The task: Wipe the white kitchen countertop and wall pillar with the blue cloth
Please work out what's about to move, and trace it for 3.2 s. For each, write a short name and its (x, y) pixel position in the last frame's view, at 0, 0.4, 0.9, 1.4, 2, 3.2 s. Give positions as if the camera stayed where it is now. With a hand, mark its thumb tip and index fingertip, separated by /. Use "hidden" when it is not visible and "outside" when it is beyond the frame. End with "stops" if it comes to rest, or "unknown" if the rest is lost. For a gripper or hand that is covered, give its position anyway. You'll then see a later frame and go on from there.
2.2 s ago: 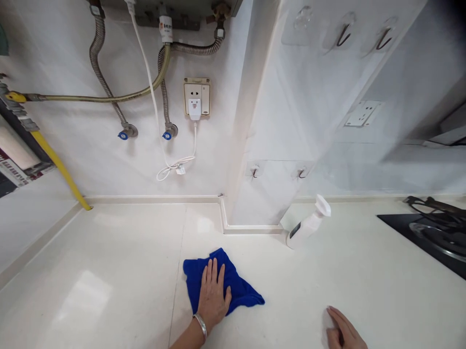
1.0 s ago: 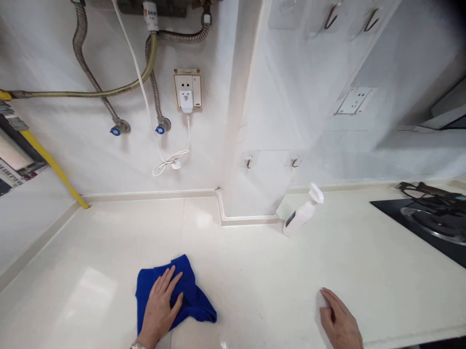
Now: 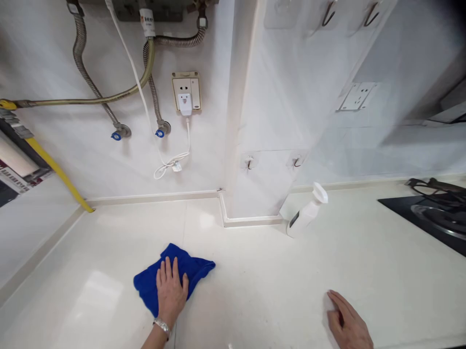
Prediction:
blue cloth: (170, 275) (217, 286) (224, 273) (225, 254) (211, 245) (216, 319)
left hand: (183, 274)/(176, 259) (222, 286)/(223, 264) (232, 275)/(233, 255) (232, 255)/(233, 241) (219, 245)/(219, 233) (221, 322)/(225, 294)

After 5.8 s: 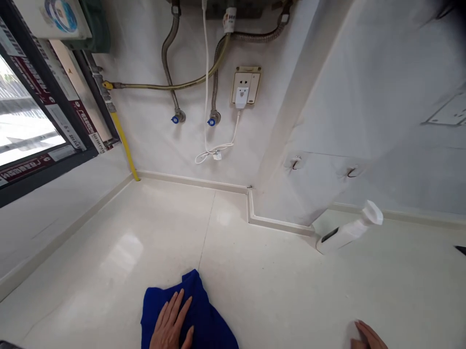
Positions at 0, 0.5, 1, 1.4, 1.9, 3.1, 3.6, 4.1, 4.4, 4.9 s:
blue cloth: (184, 318) (186, 272) (224, 270) (295, 328) (314, 324) (168, 258) (182, 270) (197, 286) (208, 296) (276, 321)
left hand: (189, 324)/(192, 298) (195, 271)/(194, 253) (232, 274)/(230, 253) outside/(309, 310) (330, 344)/(338, 324) (173, 258)/(169, 245) unknown

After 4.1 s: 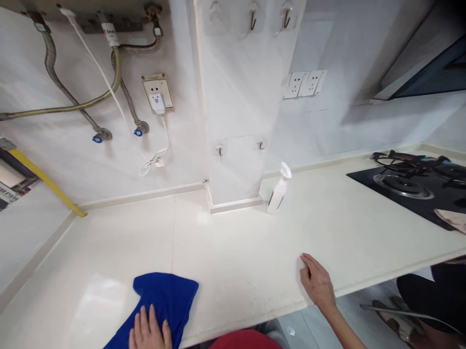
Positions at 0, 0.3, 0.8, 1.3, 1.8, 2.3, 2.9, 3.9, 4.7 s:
blue cloth: (173, 298) (185, 302) (246, 290) (274, 283) (278, 272) (278, 271) (247, 251) (225, 292) (270, 247)

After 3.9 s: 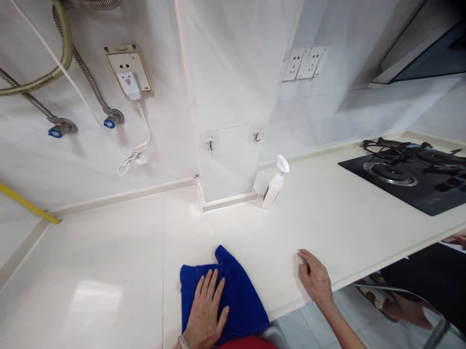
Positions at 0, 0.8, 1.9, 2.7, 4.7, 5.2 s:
blue cloth: (221, 300) (266, 245) (215, 243) (170, 269) (170, 211) (168, 212)
left hand: (223, 307)/(226, 280) (268, 244)/(269, 231) (216, 243)/(214, 229) (173, 266)/(170, 252) (184, 203)/(177, 197) (184, 205)/(178, 197)

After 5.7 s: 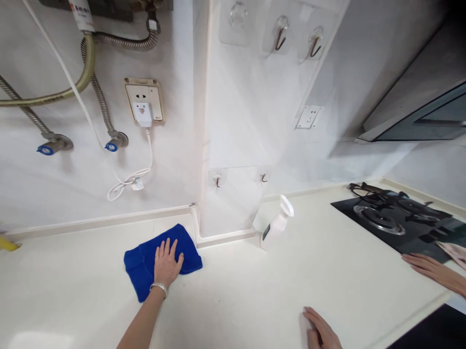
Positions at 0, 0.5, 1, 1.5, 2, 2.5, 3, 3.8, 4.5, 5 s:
blue cloth: (161, 260) (166, 283) (182, 316) (187, 320) (195, 290) (195, 281) (188, 299) (166, 326) (120, 348) (125, 318)
left hand: (181, 253)/(176, 240) (187, 276)/(183, 259) (200, 317)/(201, 292) (205, 313)/(206, 288) (212, 283)/(211, 264) (213, 274)/(211, 258) (206, 296)/(206, 275) (184, 321)/(187, 297) (144, 337)/(145, 313) (149, 295)/(146, 280)

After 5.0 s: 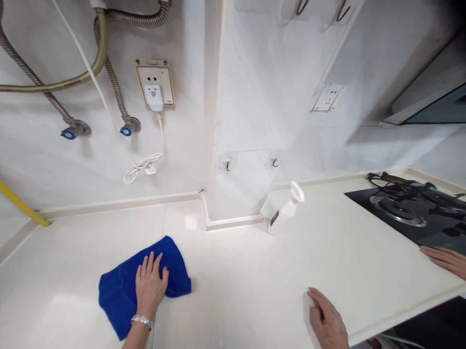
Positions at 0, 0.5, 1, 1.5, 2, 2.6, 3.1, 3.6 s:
blue cloth: (143, 284) (168, 259) (185, 252) (185, 253) (187, 253) stops
left hand: (163, 267)/(160, 255) (184, 248)/(180, 236) (200, 245)/(196, 233) (200, 246)/(197, 233) (202, 249)/(199, 235) stops

